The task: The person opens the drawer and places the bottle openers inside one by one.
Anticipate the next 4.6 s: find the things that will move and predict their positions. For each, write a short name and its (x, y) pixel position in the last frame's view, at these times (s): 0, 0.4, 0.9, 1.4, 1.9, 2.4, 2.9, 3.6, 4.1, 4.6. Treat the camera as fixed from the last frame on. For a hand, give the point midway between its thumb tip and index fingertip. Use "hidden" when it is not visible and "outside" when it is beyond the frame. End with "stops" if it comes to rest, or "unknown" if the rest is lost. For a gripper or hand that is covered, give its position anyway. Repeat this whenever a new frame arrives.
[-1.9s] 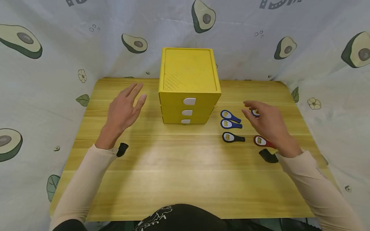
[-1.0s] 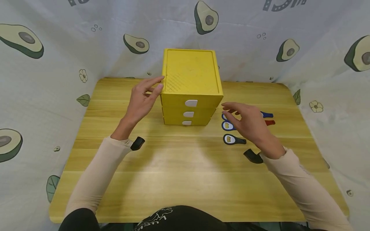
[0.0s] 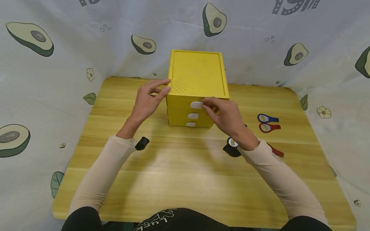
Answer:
yellow top drawer with white handle: (197, 104) (196, 104) (196, 107) (197, 110) (197, 112) (196, 115) (196, 118) stops
right hand: (209, 105) (208, 104) (208, 111) (208, 118) (209, 127) (209, 134) (209, 140) (232, 147) (245, 147) (247, 145)

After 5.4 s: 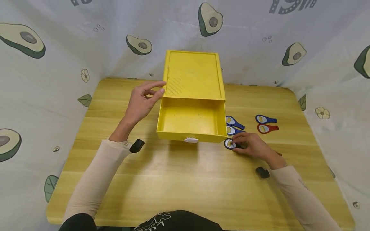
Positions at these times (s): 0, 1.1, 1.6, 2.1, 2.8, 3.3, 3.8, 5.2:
black bottle opener: (234, 144) (238, 140) (247, 124) (233, 112) (186, 116) (177, 118) (177, 124) (177, 124)
right hand: (241, 149) (246, 145) (255, 130) (242, 117) (193, 121) (182, 122) (191, 109) (262, 117)

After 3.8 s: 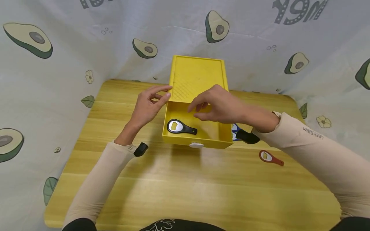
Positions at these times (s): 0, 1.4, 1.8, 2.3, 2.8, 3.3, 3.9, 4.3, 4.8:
red bottle opener: (270, 158) (270, 158) (270, 158) (270, 158) (272, 157) (271, 156) (270, 153) (269, 144) (264, 128)
right hand: (199, 114) (266, 123) (274, 136) (276, 150) (277, 158) (274, 160) (273, 158) (275, 149) (268, 136)

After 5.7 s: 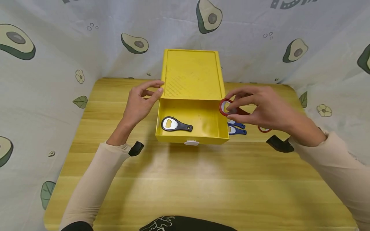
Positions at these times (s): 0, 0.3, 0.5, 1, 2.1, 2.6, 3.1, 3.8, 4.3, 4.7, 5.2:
yellow top drawer with white handle: (193, 123) (193, 123) (193, 123) (193, 123) (193, 123) (193, 122) (193, 118) (192, 112) (192, 108) stops
red bottle opener: (232, 109) (215, 111) (207, 113) (203, 118) (204, 119) (204, 119) (204, 119) (204, 119) hidden hidden hidden
right hand: (239, 117) (222, 119) (213, 122) (214, 121) (209, 151) (204, 148) (204, 138) (203, 118) (203, 109) (204, 109) (202, 121)

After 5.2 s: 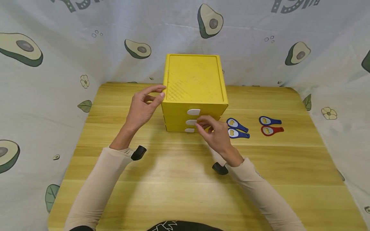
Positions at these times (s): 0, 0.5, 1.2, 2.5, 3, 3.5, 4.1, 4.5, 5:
yellow middle drawer with white handle: (191, 121) (191, 122) (191, 123) (192, 135) stops
right hand: (204, 124) (203, 123) (203, 128) (203, 155) (204, 162) (216, 158) (240, 142) (249, 138) (246, 138)

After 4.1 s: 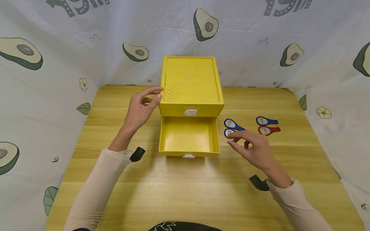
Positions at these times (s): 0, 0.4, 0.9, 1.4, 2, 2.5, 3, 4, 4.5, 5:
blue bottle opener: (232, 134) (232, 134) (233, 134) (233, 135) (235, 133) (229, 129) (205, 134) (174, 142) stops
right hand: (236, 141) (246, 138) (243, 138) (243, 139) (245, 138) (241, 136) (217, 141) (185, 143) (207, 138) (222, 133)

